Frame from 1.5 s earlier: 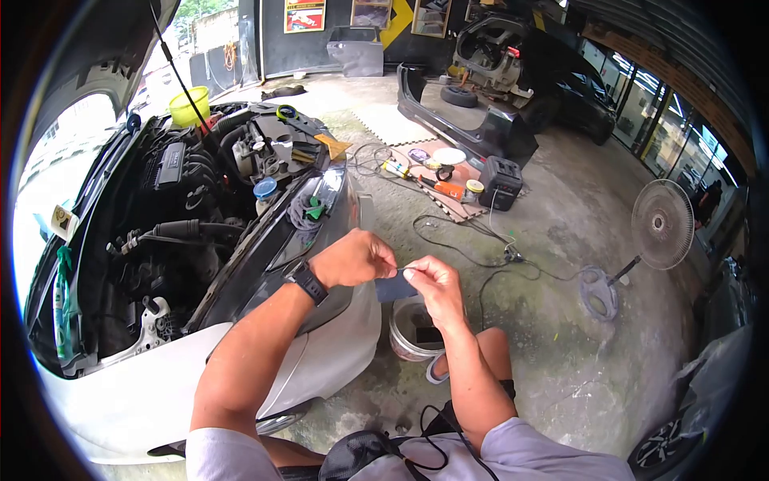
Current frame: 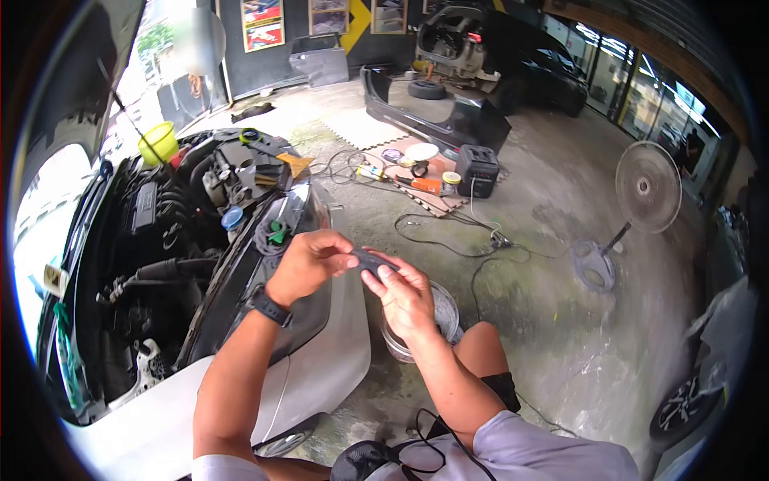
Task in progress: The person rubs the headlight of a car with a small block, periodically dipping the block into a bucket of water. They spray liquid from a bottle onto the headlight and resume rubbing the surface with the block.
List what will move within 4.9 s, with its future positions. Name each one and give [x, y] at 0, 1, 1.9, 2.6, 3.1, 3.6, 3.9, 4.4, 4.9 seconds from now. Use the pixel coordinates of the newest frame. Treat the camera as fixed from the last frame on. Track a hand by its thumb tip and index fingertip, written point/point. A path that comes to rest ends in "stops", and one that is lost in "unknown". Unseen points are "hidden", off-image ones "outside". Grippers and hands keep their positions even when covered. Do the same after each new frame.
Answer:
small dark sanding block: [371, 261] [327, 267] hidden hidden hidden [316, 258] hidden hidden hidden
left hand: [356, 258]/[352, 254] [298, 253]/[290, 215] [293, 237]/[295, 209] [290, 241]/[292, 222] stops
right hand: [383, 265]/[371, 249] [337, 286]/[328, 264] [333, 262]/[323, 238] [332, 261]/[320, 236] [330, 260]/[320, 233] [332, 275]/[319, 249] [328, 269]/[317, 244] [329, 249]/[320, 228] [317, 259]/[302, 232]

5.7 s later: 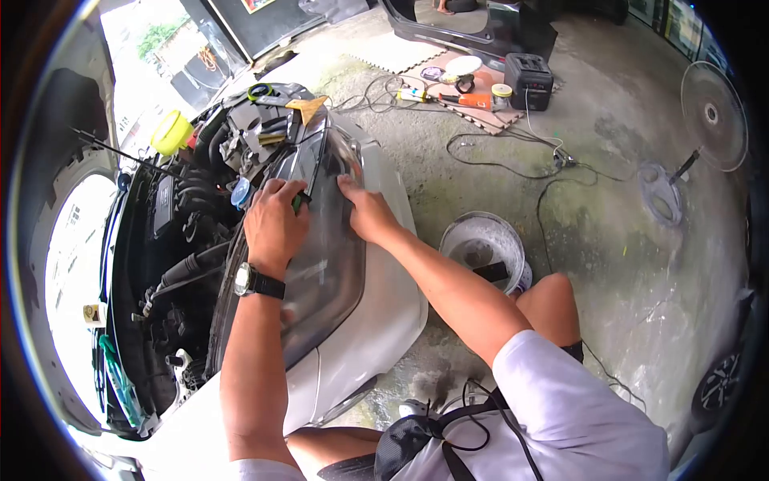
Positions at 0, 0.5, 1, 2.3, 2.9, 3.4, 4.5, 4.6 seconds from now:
left hand: [301, 204]/[302, 185] [301, 203]/[301, 183] [301, 204]/[303, 184] [296, 199]/[292, 180] [292, 198]/[289, 183] [301, 200]/[292, 175] [127, 386]/[124, 389] [125, 381]/[120, 382]
right hand: [359, 211]/[341, 181] [359, 229]/[341, 197] [365, 226]/[344, 199] [354, 207]/[335, 178] [349, 217]/[325, 190] [342, 236]/[316, 213] [490, 290]/[479, 267] [488, 296]/[476, 272]

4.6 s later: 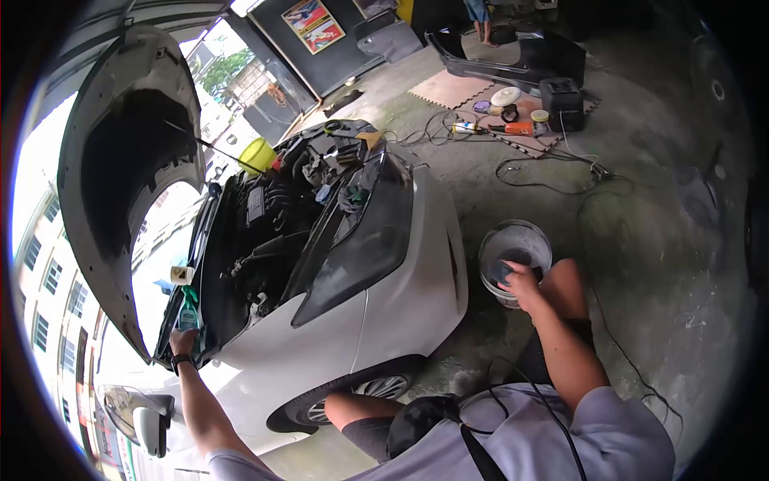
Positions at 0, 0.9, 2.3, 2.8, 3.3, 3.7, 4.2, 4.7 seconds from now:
small dark sanding block: [501, 272] [477, 298] [480, 278] hidden hidden hidden hidden hidden
green spray bottle: [187, 317] [457, 275] [435, 264] [247, 352] [176, 323] [185, 325] [192, 314] [192, 314]
left hand: [194, 328]/[188, 330] [469, 279]/[445, 258] [433, 225]/[422, 221] [215, 326]/[216, 310] [174, 297]/[159, 293] [184, 304]/[160, 299] [197, 261]/[178, 255] [360, 203]/[360, 189]
right hand: [507, 276]/[498, 257] [481, 289]/[474, 278] [480, 277]/[473, 268] [405, 208]/[396, 191] [407, 221]/[393, 204] [404, 236]/[383, 212] [402, 208]/[392, 189] [399, 210]/[386, 193]

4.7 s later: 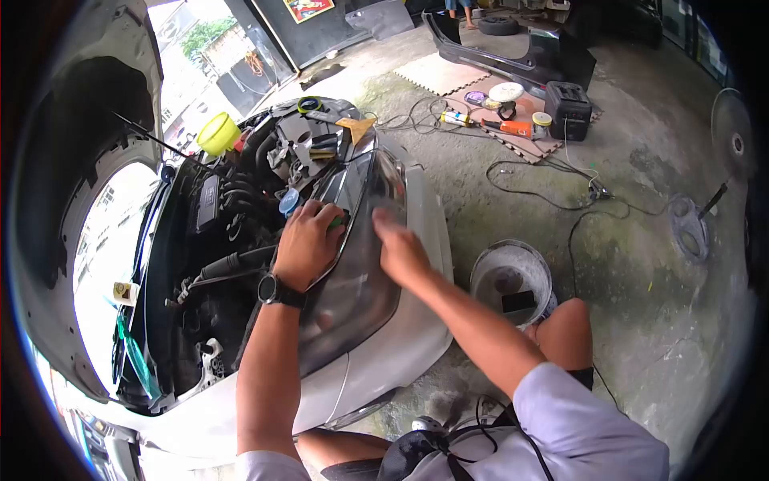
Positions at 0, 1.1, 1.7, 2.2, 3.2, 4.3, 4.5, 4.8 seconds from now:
right hand: [390, 235]/[375, 211] [383, 250]/[371, 222] [381, 233]/[367, 207] [391, 280]/[372, 251] [399, 240]/[392, 211] [401, 230]/[391, 204] [396, 271]/[382, 241] [398, 239]/[389, 209]

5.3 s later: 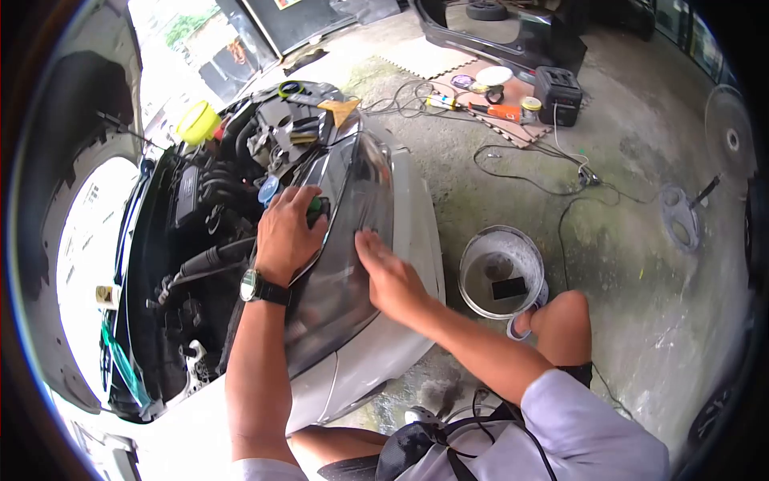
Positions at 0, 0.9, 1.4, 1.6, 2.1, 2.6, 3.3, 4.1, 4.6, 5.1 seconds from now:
small dark sanding block: hidden hidden hidden hidden hidden hidden [506, 234] [520, 220] [529, 215] [513, 218]
grey and green cloth: [317, 207] [317, 207] [317, 207] [317, 207] [317, 207] [317, 207] [356, 226] hidden hidden hidden
left hand: [319, 215]/[315, 188] [319, 218]/[314, 192] [319, 217]/[315, 191] [316, 217]/[313, 195] [319, 222]/[313, 203] [320, 219]/[315, 199] [363, 228]/[360, 214] [357, 284]/[363, 272] [384, 195]/[383, 187] [403, 245]/[403, 242]
right hand: [377, 264]/[361, 232] [365, 259]/[348, 228] [371, 224]/[357, 193] [371, 283]/[349, 250] [381, 237]/[366, 206] [381, 252]/[364, 221] [514, 243]/[504, 218] [530, 223]/[518, 207] [537, 209]/[527, 203] [522, 211]/[513, 205]

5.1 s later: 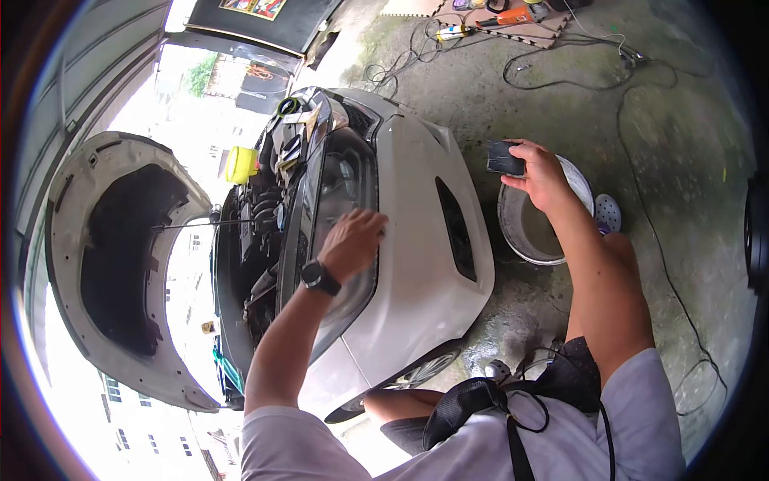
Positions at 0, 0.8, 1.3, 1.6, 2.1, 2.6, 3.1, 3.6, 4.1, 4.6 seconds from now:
small dark sanding block: [505, 159] [373, 245] [315, 254] [291, 257] [292, 254] [282, 278] stops
grey and green cloth: hidden [293, 314] [278, 322] stops
black sanding block with yellow edge: [281, 166] [281, 166] [281, 166] [298, 166] [296, 165] [371, 239] [407, 322] [414, 372] [413, 332] [355, 272]
left hand: [379, 231]/[380, 228] [316, 323]/[291, 290] [278, 289]/[275, 287] [277, 281]/[278, 282] [275, 276]/[271, 267] [256, 301]/[255, 290] [335, 352]/[310, 337] [400, 379]/[395, 368] [339, 381]/[332, 368] [236, 302]/[235, 292]
right hand: [512, 146]/[502, 141] [362, 251]/[358, 238] [275, 183]/[277, 169] [286, 169]/[289, 158] [284, 170]/[290, 161] [395, 234]/[377, 231] [439, 331]/[420, 317] [434, 360]/[417, 359] [414, 329]/[415, 321] [361, 289]/[346, 270]

